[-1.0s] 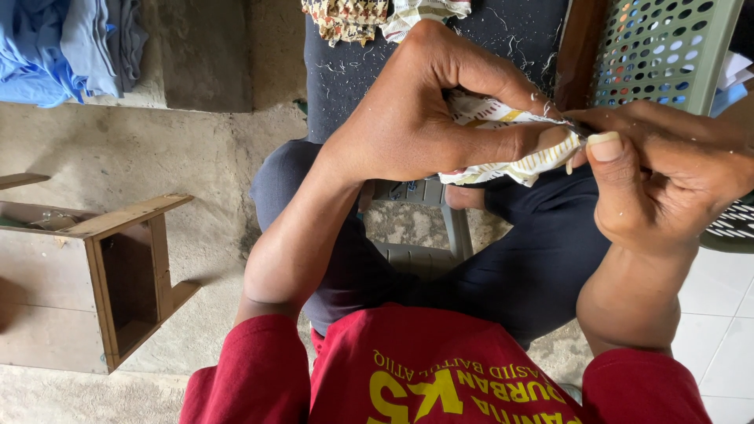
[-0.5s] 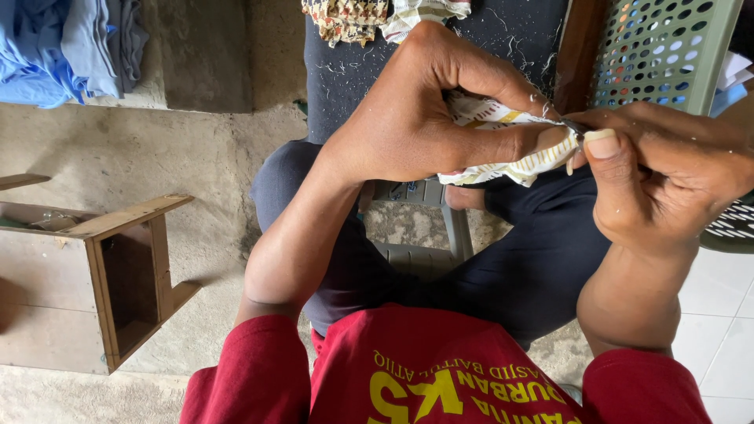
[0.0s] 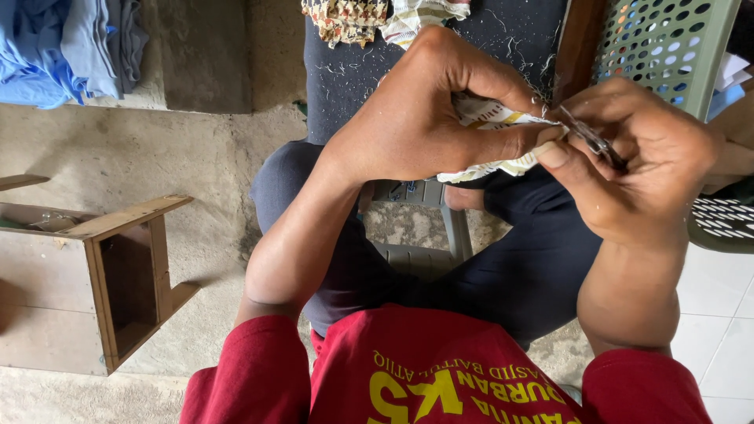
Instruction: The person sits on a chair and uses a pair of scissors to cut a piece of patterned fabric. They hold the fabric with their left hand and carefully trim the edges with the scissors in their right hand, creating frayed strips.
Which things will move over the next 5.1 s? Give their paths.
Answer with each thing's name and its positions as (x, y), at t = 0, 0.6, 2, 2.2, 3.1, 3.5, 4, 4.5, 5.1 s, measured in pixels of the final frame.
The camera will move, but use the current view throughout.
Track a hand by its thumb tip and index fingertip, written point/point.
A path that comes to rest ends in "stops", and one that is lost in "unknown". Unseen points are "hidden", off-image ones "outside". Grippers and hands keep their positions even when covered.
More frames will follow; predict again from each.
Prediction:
white striped patterned fabric: (501, 121) (515, 141) (504, 81) (497, 80) (495, 90) (488, 89) (488, 90) (484, 88) (489, 98)
small dark thread scissors: (593, 140) (633, 136) (646, 129) (629, 140) (584, 126) (577, 121) (579, 118) (579, 115) (570, 128)
left hand: (544, 134)/(542, 138) (514, 137)/(496, 125) (555, 120)/(527, 56) (548, 117)/(507, 50) (558, 120)/(488, 77) (558, 120)/(481, 83) (557, 122)/(482, 81) (551, 121)/(479, 83) (546, 128)/(478, 84)
right hand: (545, 137)/(569, 119) (585, 134)/(610, 136) (593, 121)/(612, 129) (581, 130)/(598, 132) (596, 132)/(576, 129) (592, 134)/(571, 130) (593, 132)/(578, 145) (593, 127)/(575, 148) (588, 130)/(557, 145)

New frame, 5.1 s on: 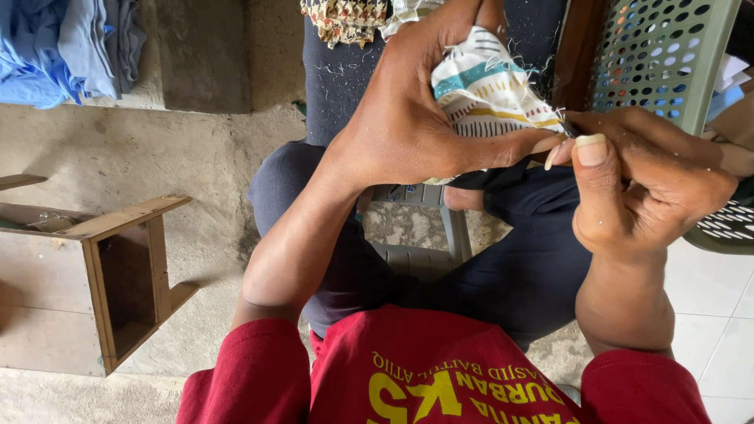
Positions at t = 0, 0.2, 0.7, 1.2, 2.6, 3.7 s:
left hand: (546, 129)/(478, 84) (546, 130)/(480, 83) (551, 131)/(483, 83) (551, 132)/(484, 81) (559, 132)/(480, 84) (559, 144)/(488, 86)
right hand: (588, 131)/(556, 146) (587, 128)/(560, 149) (593, 130)/(568, 163) (597, 127)/(571, 168) (588, 133)/(581, 117) (586, 137)/(581, 151)

